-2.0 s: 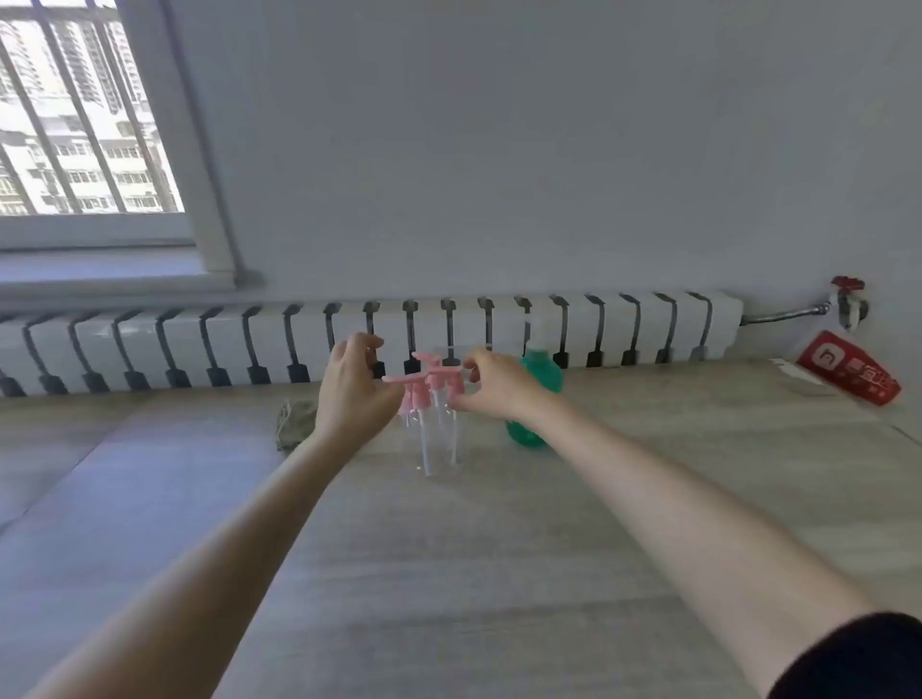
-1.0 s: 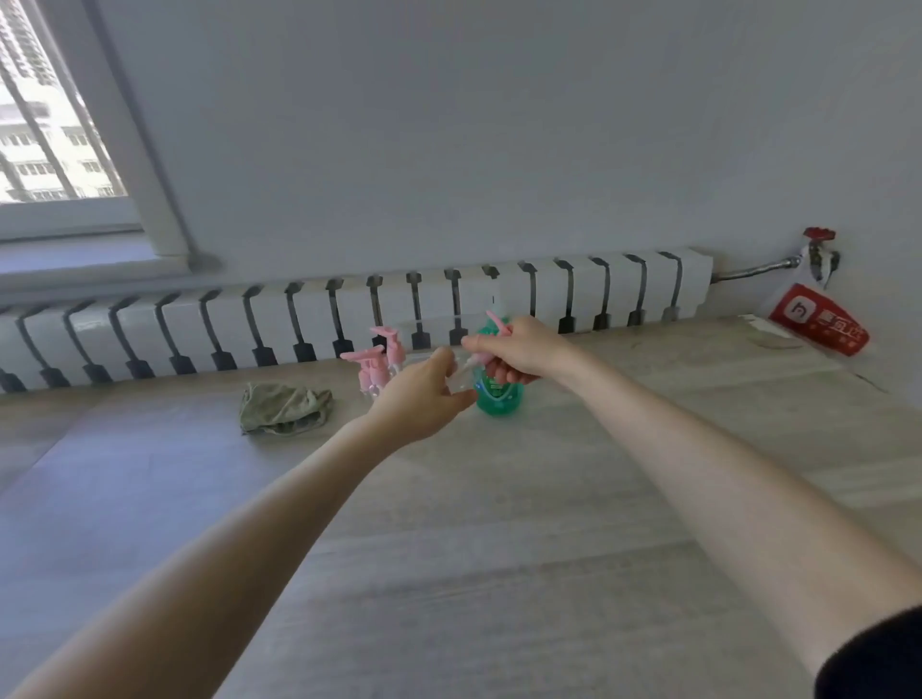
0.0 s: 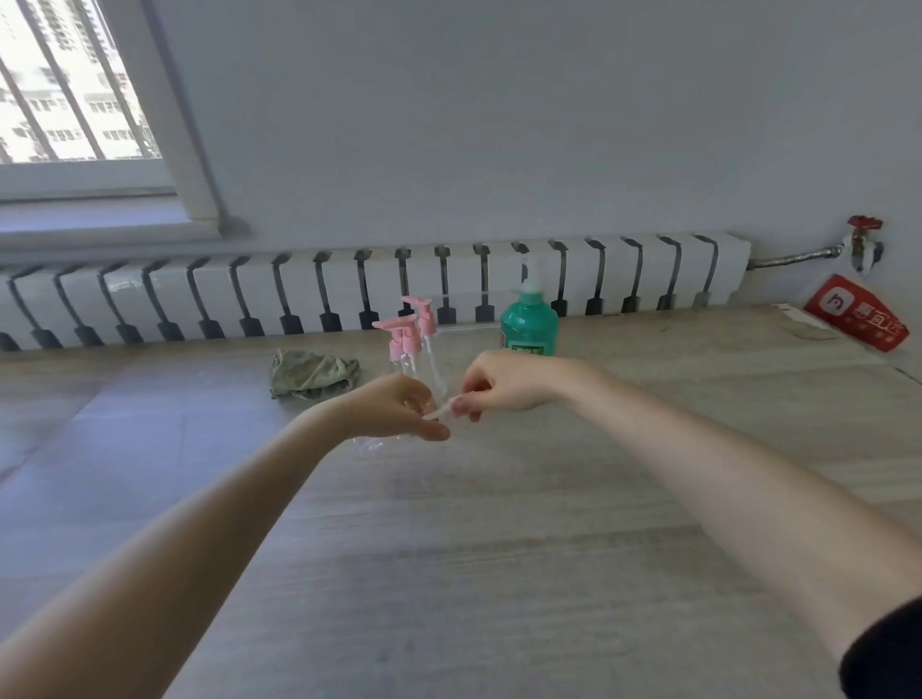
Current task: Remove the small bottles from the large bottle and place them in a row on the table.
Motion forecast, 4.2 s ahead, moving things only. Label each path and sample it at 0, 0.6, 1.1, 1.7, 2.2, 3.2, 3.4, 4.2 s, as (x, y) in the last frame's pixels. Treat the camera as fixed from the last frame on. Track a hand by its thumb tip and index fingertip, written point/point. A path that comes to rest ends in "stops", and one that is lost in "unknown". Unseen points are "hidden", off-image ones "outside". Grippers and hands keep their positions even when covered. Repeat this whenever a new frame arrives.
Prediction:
small clear plastic bottle: (392, 429) (348, 452) (338, 399) (354, 396) stops
small clear plastic bottle: (411, 370) (411, 370) (411, 370) (411, 370) (417, 371) (419, 407) (413, 428) (407, 456)
pink pump head with tube: (468, 402) (519, 390) (553, 438) (549, 435) stops
pink pump head with tube: (405, 337) (405, 337) (405, 337) (406, 334) (453, 288) (493, 381) (485, 394) (538, 384)
left hand: (450, 432)/(438, 425) (394, 427)/(382, 423) (358, 371)/(327, 365) (374, 396)/(343, 357) (447, 354)/(424, 318) (453, 425)/(456, 389) (459, 430)/(457, 399) (436, 434)/(426, 427)
right hand: (449, 406)/(463, 418) (521, 388)/(519, 384) (541, 437)/(546, 423) (398, 349)/(399, 356) (422, 302)/(448, 321) (467, 399)/(483, 405) (467, 404)/(465, 380) (536, 382)/(541, 384)

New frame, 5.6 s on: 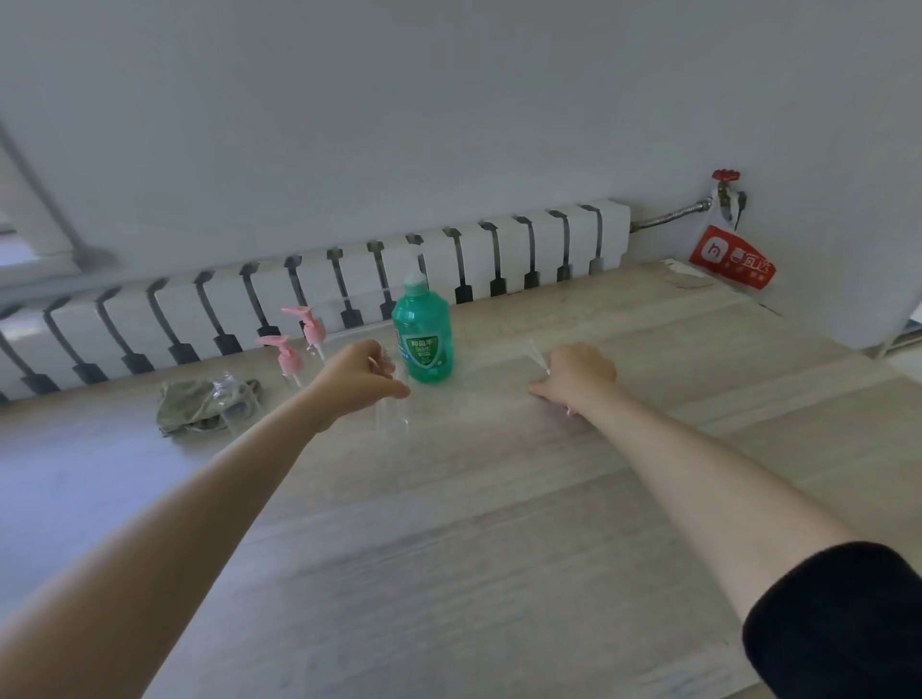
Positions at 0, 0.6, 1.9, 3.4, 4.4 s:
small clear plastic bottle: (392, 399) (364, 394) (195, 440) (180, 430) (180, 430)
small clear plastic bottle: (321, 356) hidden (320, 376) (347, 385) (363, 419)
pink pump head with tube: (562, 378) (577, 394) stops
pink pump head with tube: (311, 327) (311, 327) (319, 318) (405, 358) (466, 342)
left hand: (405, 393)/(392, 375) (381, 387)/(364, 368) (215, 434)/(201, 403) (383, 396)/(384, 355) (402, 415)/(400, 399)
right hand: (530, 382)/(552, 377) (538, 384)/(535, 382) (321, 311)/(325, 310) (374, 323)/(411, 362) (462, 340)/(458, 342)

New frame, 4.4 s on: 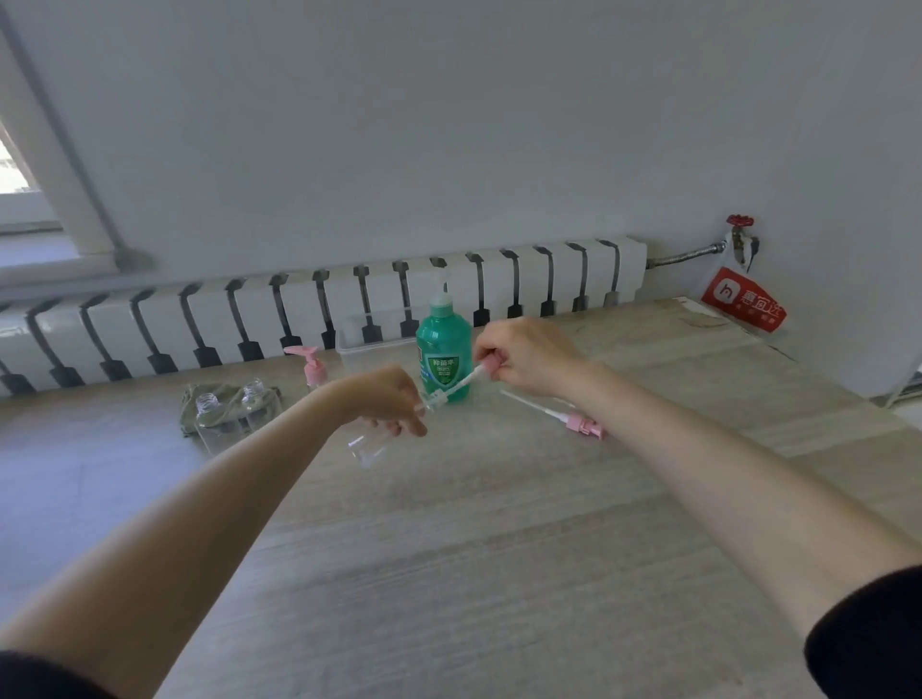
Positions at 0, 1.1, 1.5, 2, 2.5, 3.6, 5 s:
small clear plastic bottle: (386, 432) (432, 399) (353, 386) (188, 448) (180, 462) (167, 453) (167, 453)
small clear plastic bottle: (322, 397) (322, 397) (322, 397) (322, 397) (322, 399) (348, 380) (396, 393)
pink pump head with tube: (490, 365) (613, 406) (610, 404) stops
pink pump head with tube: (313, 366) (313, 366) (313, 366) (313, 366) (311, 366) (385, 352) (436, 380)
left hand: (422, 432)/(420, 416) (451, 391)/(446, 367) (362, 369)/(353, 347) (201, 438)/(179, 413) (190, 464)/(176, 419) (381, 386)/(368, 377) (416, 408)/(417, 376)
right hand: (484, 362)/(481, 364) (602, 385)/(599, 379) (444, 337)/(449, 352) (306, 361)/(321, 333) (307, 360)/(309, 367) (368, 334)/(392, 353) (416, 370)/(439, 401)

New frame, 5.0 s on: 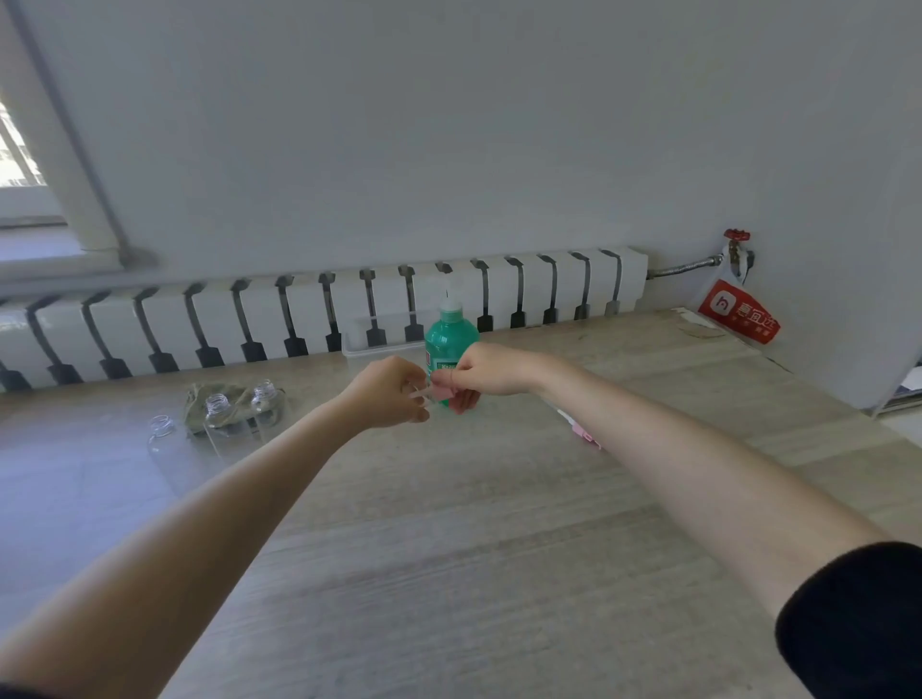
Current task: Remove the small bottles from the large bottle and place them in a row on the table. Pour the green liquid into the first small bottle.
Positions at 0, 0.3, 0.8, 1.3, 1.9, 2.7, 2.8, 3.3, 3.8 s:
small clear plastic bottle: (406, 396) (409, 421) (422, 388) (416, 354) (408, 345) (420, 345) (423, 346) (420, 327) (429, 319)
pink pump head with tube: (448, 385) (456, 386) (581, 358) (608, 391) hidden hidden hidden hidden hidden
large green sanitizer pump bottle: (452, 357) (452, 357) (452, 357) (452, 357) (455, 359) (473, 387) stops
left hand: (427, 412)/(427, 381) (444, 419)/(440, 417) (450, 383)/(444, 381) (440, 357)/(427, 343) (422, 345)/(402, 324) (440, 349)/(423, 329) (443, 357)/(428, 335) (435, 344)/(424, 319) (441, 332)/(435, 305)
right hand: (429, 374)/(450, 406) (456, 387)/(461, 381) (584, 357)/(585, 359) (599, 385)/(606, 395) (446, 295)/(463, 272) (466, 308)/(457, 295) (467, 317)/(461, 293) (476, 290)/(478, 292) (472, 293)/(488, 278)

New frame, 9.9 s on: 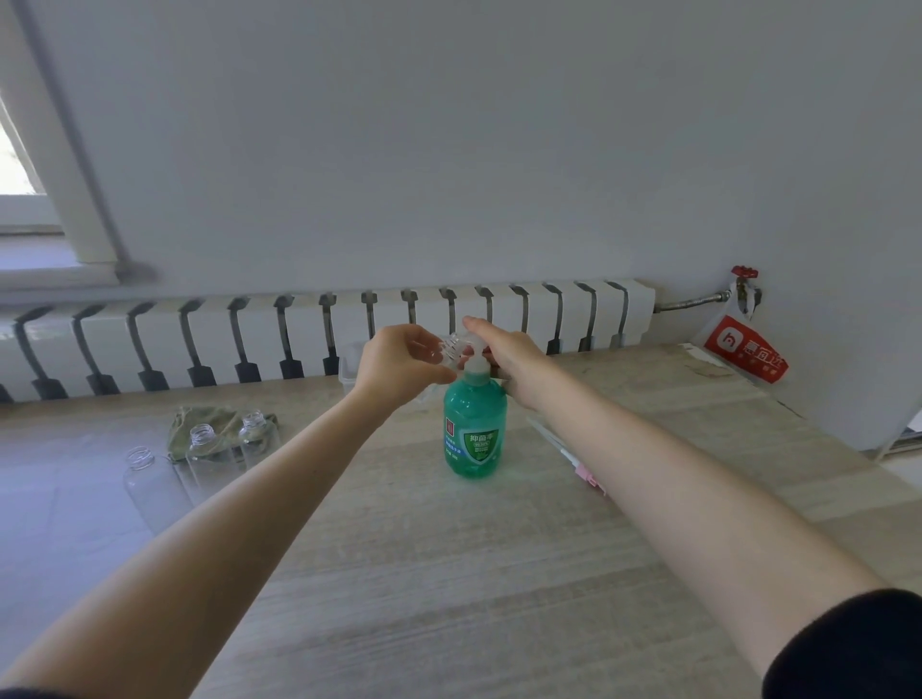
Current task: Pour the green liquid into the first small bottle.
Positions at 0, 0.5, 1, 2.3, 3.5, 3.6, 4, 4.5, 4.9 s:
right hand: (451, 310)/(473, 336) (455, 324)/(474, 342) (451, 317)/(469, 343) (452, 320)/(467, 342) (455, 327)/(468, 345) (452, 322)/(466, 343) (454, 314)/(468, 340) (459, 330)/(470, 345) (455, 319)/(470, 345)

